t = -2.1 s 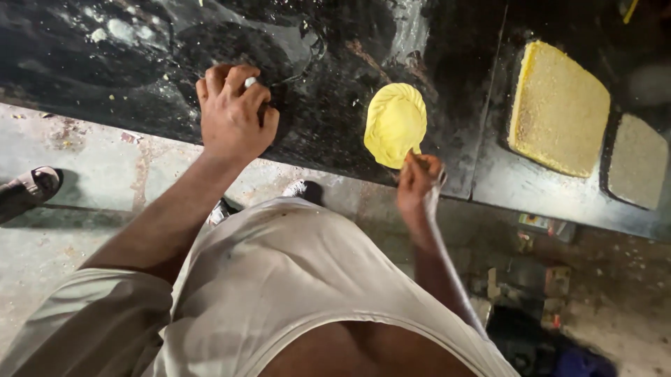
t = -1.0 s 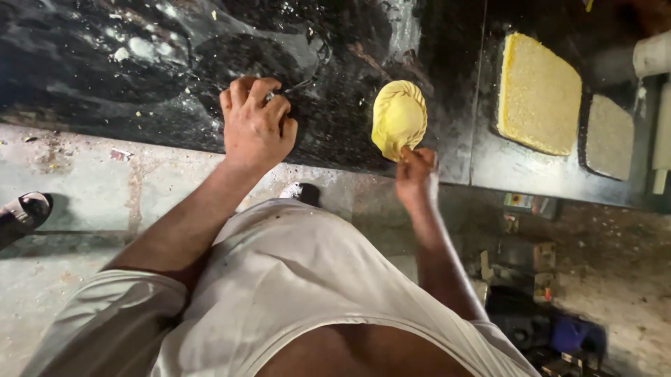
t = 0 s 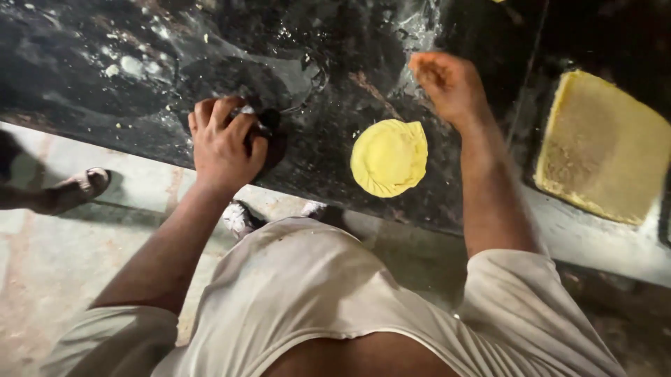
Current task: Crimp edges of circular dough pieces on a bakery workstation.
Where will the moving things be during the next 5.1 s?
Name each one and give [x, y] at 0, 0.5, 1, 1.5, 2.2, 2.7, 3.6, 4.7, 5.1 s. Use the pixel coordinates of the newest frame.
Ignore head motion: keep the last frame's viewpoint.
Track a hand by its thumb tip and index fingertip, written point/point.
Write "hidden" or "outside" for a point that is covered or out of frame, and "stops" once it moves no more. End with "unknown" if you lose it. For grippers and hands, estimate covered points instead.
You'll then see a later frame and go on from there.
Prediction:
right hand: [417, 84]/[411, 80] [428, 151]/[428, 126] [419, 154]/[417, 144] [416, 161]/[416, 151] [421, 170]/[424, 156] [417, 173]/[421, 166] [405, 189]/[413, 178] [410, 196]/[412, 182] [423, 186]/[428, 185]

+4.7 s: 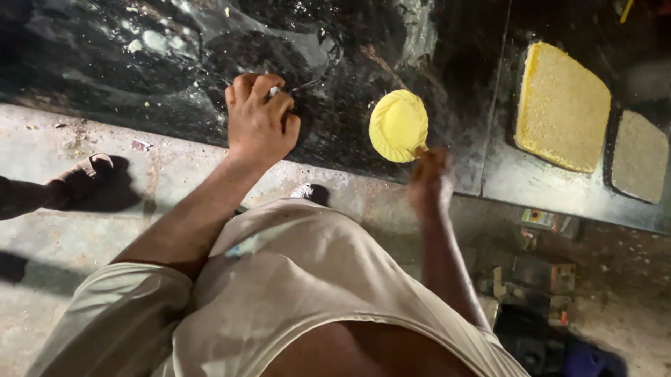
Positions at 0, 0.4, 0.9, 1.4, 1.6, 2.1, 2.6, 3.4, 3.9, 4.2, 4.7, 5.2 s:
round yellow crimped dough piece: [398, 126] [400, 128] [399, 126] [401, 126] [401, 125] [401, 126] [402, 125] [399, 125] [416, 127] [394, 124] [392, 124] [387, 123]
left hand: [289, 114]/[286, 107] [291, 116]/[287, 109] [293, 116]/[290, 108] [291, 115]/[287, 108] [292, 113]/[289, 106] [293, 115]/[290, 109] [292, 113]/[289, 108] [289, 112]/[288, 108] [293, 107]/[291, 96] [288, 106]/[284, 92] stops
right hand: [420, 160]/[421, 147] [426, 153]/[429, 152] [419, 156]/[421, 154] [428, 153]/[431, 150] [434, 154]/[436, 148] [423, 151]/[429, 147] [413, 164]/[414, 150] [420, 116]/[438, 112] [429, 114]/[434, 88] [415, 76]/[408, 64] [415, 107]/[411, 98] [410, 103]/[409, 93]

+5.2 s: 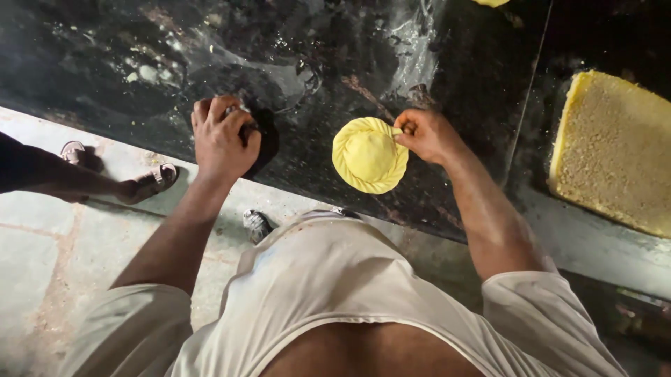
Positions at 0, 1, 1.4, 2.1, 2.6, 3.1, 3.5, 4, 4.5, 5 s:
round yellow crimped dough piece: [370, 155] [368, 156] [364, 159] [372, 155] [352, 157] [369, 160] [367, 158] [369, 161] [373, 158] [368, 162]
right hand: [399, 136]/[397, 125] [401, 159]/[395, 151] [419, 133]/[405, 130] [405, 155]/[397, 145] [403, 105]/[409, 75] [353, 128]/[364, 97] [392, 163]/[407, 129] [362, 132]/[389, 94] [380, 131]/[403, 106] [372, 166]/[385, 136]

